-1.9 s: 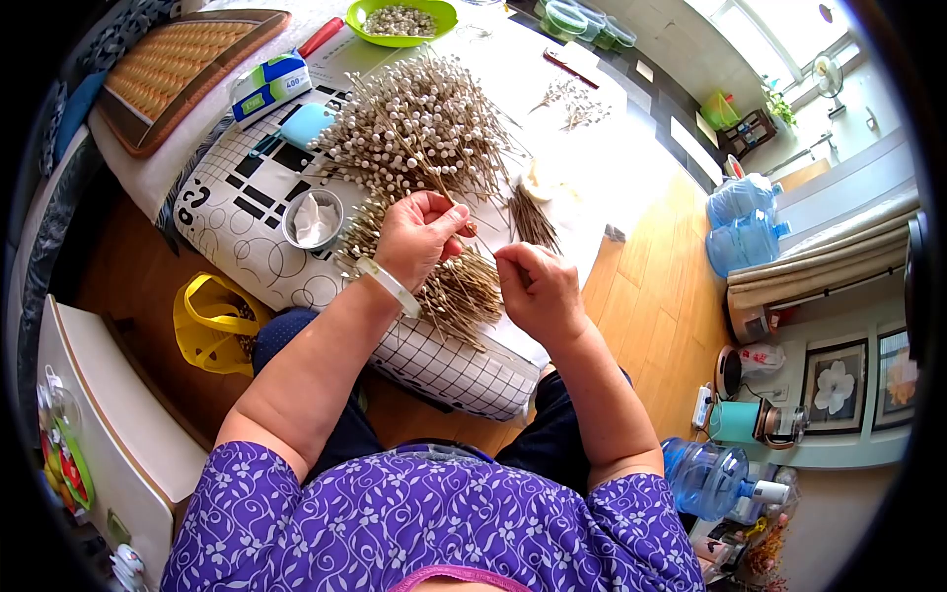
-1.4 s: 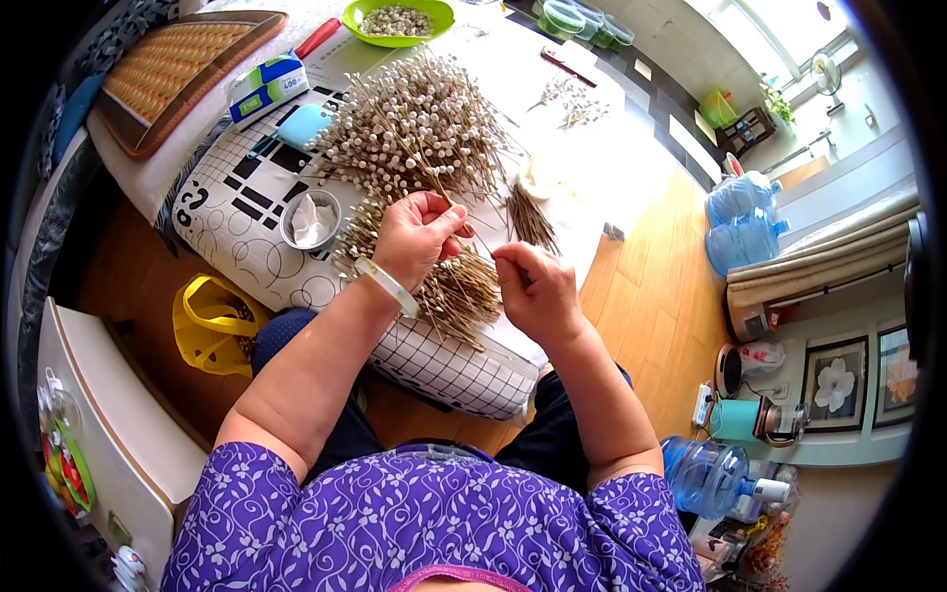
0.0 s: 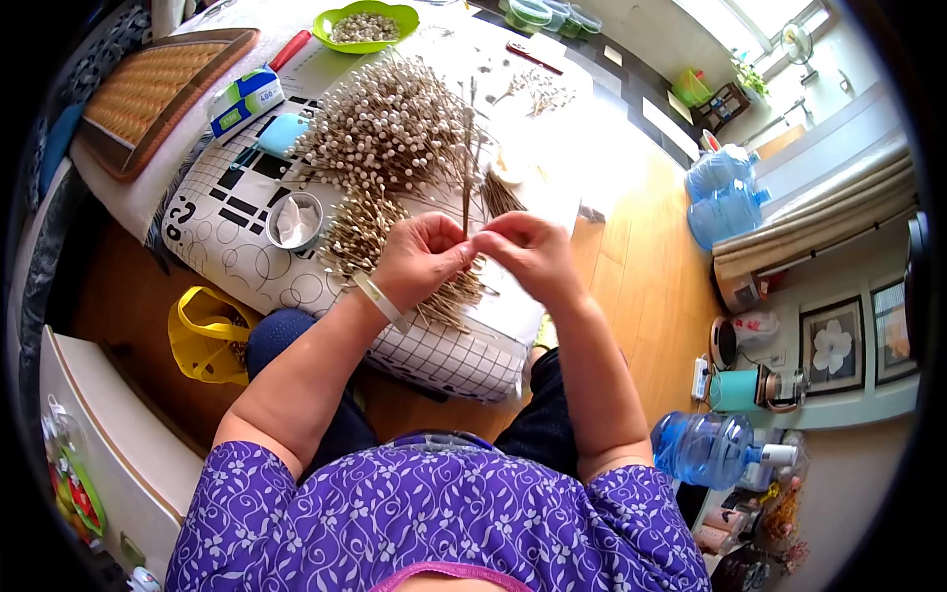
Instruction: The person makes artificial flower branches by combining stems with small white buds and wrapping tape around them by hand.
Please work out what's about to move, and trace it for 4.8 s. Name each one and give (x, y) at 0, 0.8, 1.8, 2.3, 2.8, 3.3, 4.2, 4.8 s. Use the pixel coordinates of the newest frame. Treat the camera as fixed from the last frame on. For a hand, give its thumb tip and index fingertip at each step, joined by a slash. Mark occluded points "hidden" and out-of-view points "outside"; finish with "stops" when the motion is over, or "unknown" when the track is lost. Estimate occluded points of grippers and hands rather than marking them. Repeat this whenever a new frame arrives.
wrapped branch with white buds: (468, 170) (531, 182) (567, 139) hidden hidden hidden hidden hidden
strip of tan floral tape: (479, 263) (517, 291) (546, 294) (571, 306) (491, 281) (496, 281) (525, 241) (513, 239)
left hand: (473, 247)/(469, 243) (497, 275)/(498, 288) (521, 207)/(525, 214) (524, 76)/(514, 92) (349, 153)/(344, 180) (384, 166)/(370, 187) (386, 142)/(376, 165) (397, 151)/(385, 171)
right hand: (479, 235)/(489, 240) (505, 238)/(499, 249) (568, 223)/(538, 216) (564, 253)/(551, 249) (488, 261)/(490, 260) (452, 243)/(465, 236) (522, 197)/(527, 200) (504, 210)/(511, 214)

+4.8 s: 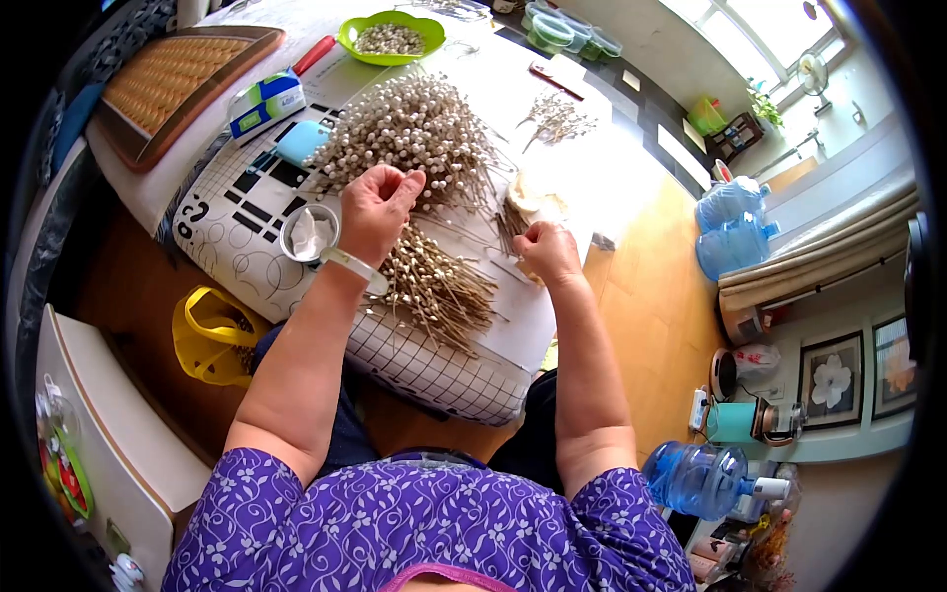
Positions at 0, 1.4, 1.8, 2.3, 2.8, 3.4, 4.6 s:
strip of tan floral tape: (527, 268) (559, 200) (555, 200) (507, 285) (482, 250) (480, 236) (523, 265)
left hand: (421, 175)/(407, 194) (397, 166)/(385, 188) (390, 228)/(373, 234) (400, 322)/(379, 334) (325, 230)/(312, 238) (359, 218)/(364, 220) (502, 248)/(501, 254)
right hand: (520, 238)/(527, 243) (546, 167)/(548, 162) (552, 164)/(561, 166) (539, 253)/(537, 246) (456, 184)/(470, 184) (454, 148)/(458, 152) (538, 201)/(528, 204)

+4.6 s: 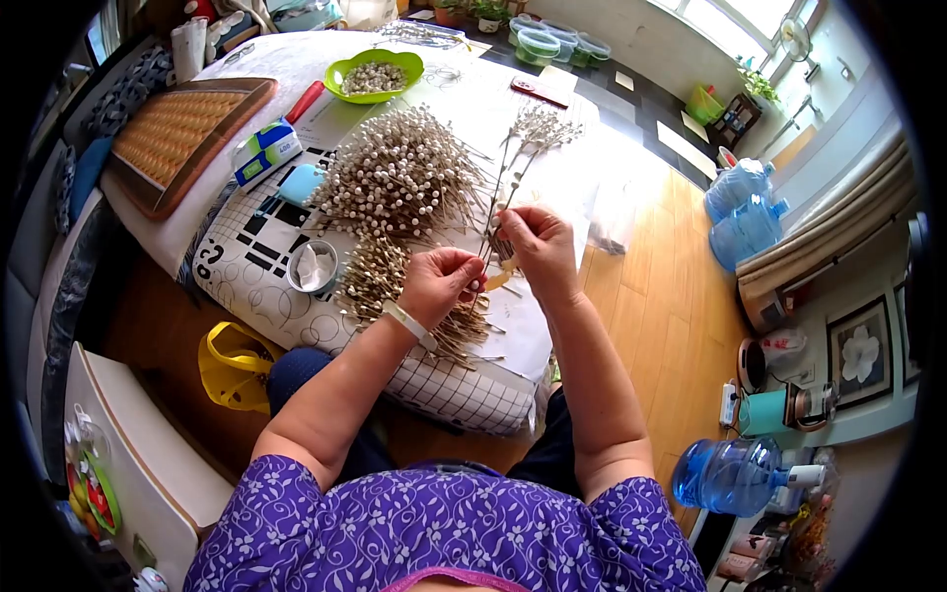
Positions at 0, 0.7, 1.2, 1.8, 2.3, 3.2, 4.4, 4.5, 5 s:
bunch of thin stems with white buds: (499, 200) (476, 197) (473, 199) (512, 208) (389, 171) (341, 175) (504, 220) (508, 218) (517, 217)
strip of tan floral tape: (500, 275) (494, 296) (496, 297) (522, 285) (516, 258) (459, 339) (520, 292) (522, 279) (519, 281)
left hand: (480, 261)/(482, 267) (473, 256)/(472, 264) (467, 251)/(466, 260) (487, 279)/(484, 286) (392, 211)/(396, 217) (360, 214)/(364, 220) (479, 282)/(479, 291) (480, 283)/(481, 293) (484, 287)/(486, 295)
right hand: (506, 212)/(498, 217) (489, 226)/(494, 238) (493, 232)/(494, 241) (517, 217)/(516, 224) (492, 172)/(499, 181) (417, 368)/(417, 366) (531, 220)/(528, 227) (531, 212)/(529, 219) (528, 212)/(526, 218)

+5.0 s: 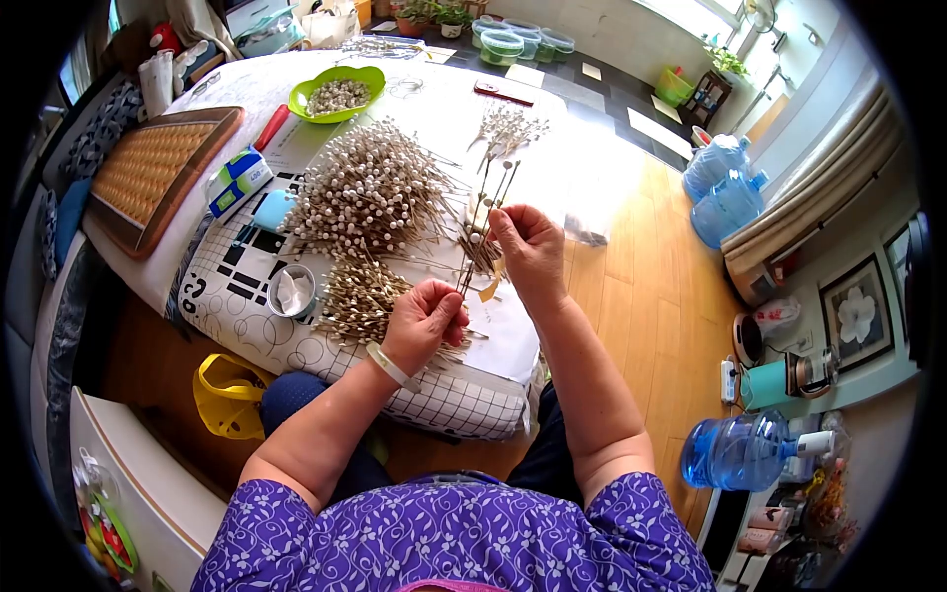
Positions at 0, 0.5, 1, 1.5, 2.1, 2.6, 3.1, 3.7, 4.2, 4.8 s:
bunch of thin stems with white buds: (482, 222) (493, 229) (499, 228) (442, 199) (423, 190) (407, 185) (408, 187) (389, 186) (397, 186) (459, 200)
strip of tan floral tape: (491, 286) (482, 297) (481, 300) (485, 302) (472, 324) (444, 277) (438, 270) (431, 265) (425, 266) (466, 304)
left hand: (457, 295)/(461, 303) (461, 295)/(462, 306) (468, 306)/(478, 302) (439, 272)/(445, 275) (426, 262)/(432, 263) (420, 257)/(427, 260) (421, 259)/(428, 261) (411, 252)/(418, 248) (412, 252)/(419, 250) (442, 281)/(452, 280)
right hand: (493, 215)/(492, 222) (475, 234)/(463, 240) (476, 232)/(475, 241) (491, 243)/(474, 242) (468, 273)/(457, 265) (457, 283)/(450, 274) (461, 278)/(451, 270) (441, 291)/(434, 257) (435, 293)/(430, 273) (456, 261)/(449, 258)

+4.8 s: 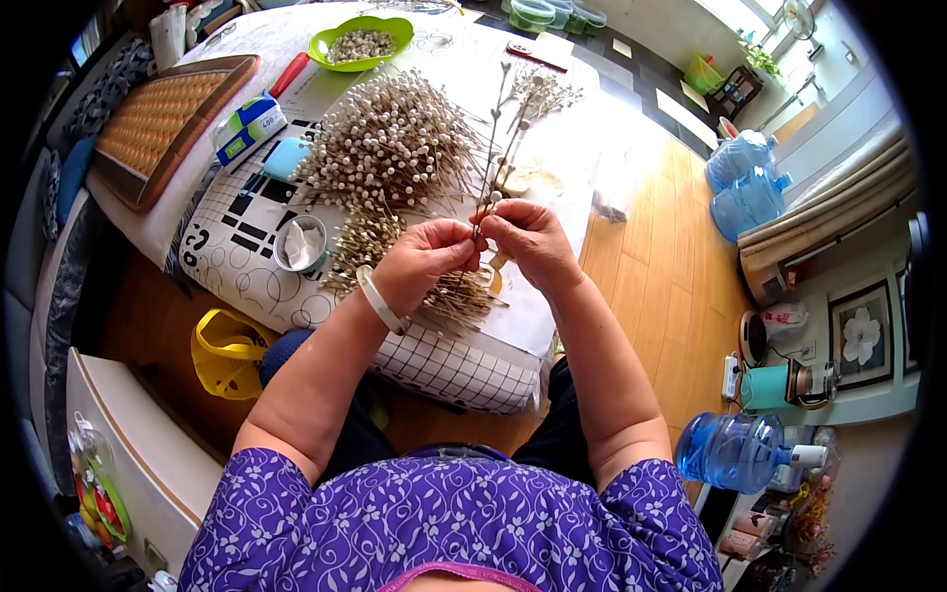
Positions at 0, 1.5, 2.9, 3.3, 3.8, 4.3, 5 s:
bunch of thin stems with white buds: (497, 155) (534, 185) (526, 175) (513, 177) (530, 179) (544, 194) (546, 193)
strip of tan floral tape: (496, 269) (495, 275) (490, 274) (494, 278) (506, 289) (500, 301) (503, 300)
left hand: (471, 242)/(482, 242) (470, 241)/(480, 252) (475, 246)/(481, 250) (473, 250)/(480, 255) (487, 270)/(498, 271) (482, 260)/(488, 266) (484, 262)/(489, 270)
right hand: (488, 222)/(480, 217) (489, 229)/(486, 227) (484, 228)/(483, 230) (531, 255)/(508, 209) (524, 264)/(534, 202) (496, 266)/(493, 268) (501, 251)/(495, 251)

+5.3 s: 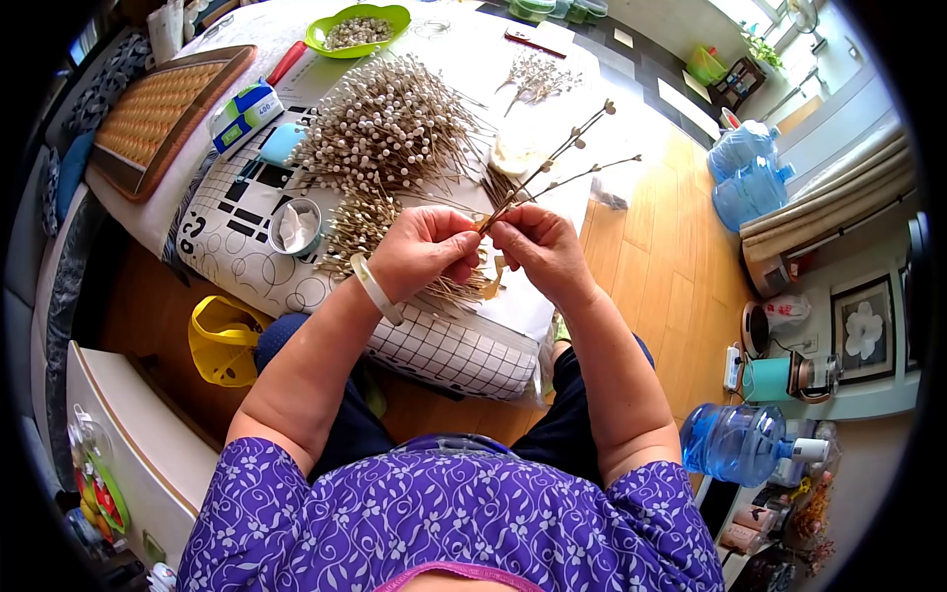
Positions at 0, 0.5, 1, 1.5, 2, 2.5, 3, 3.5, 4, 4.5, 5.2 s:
bunch of thin stems with white buds: (545, 173) (541, 166) (557, 173) (527, 158) (537, 162) (525, 169) (541, 173) (533, 174) (538, 161) (515, 159) (522, 165)
strip of tan floral tape: (494, 277) (492, 269) (486, 259) (487, 270) (487, 266) (492, 273) (501, 281) (500, 279) (512, 286) stops
left hand: (477, 235)/(483, 241) (477, 231)/(483, 218) (473, 228)/(486, 219) (476, 238)/(481, 242) unknown

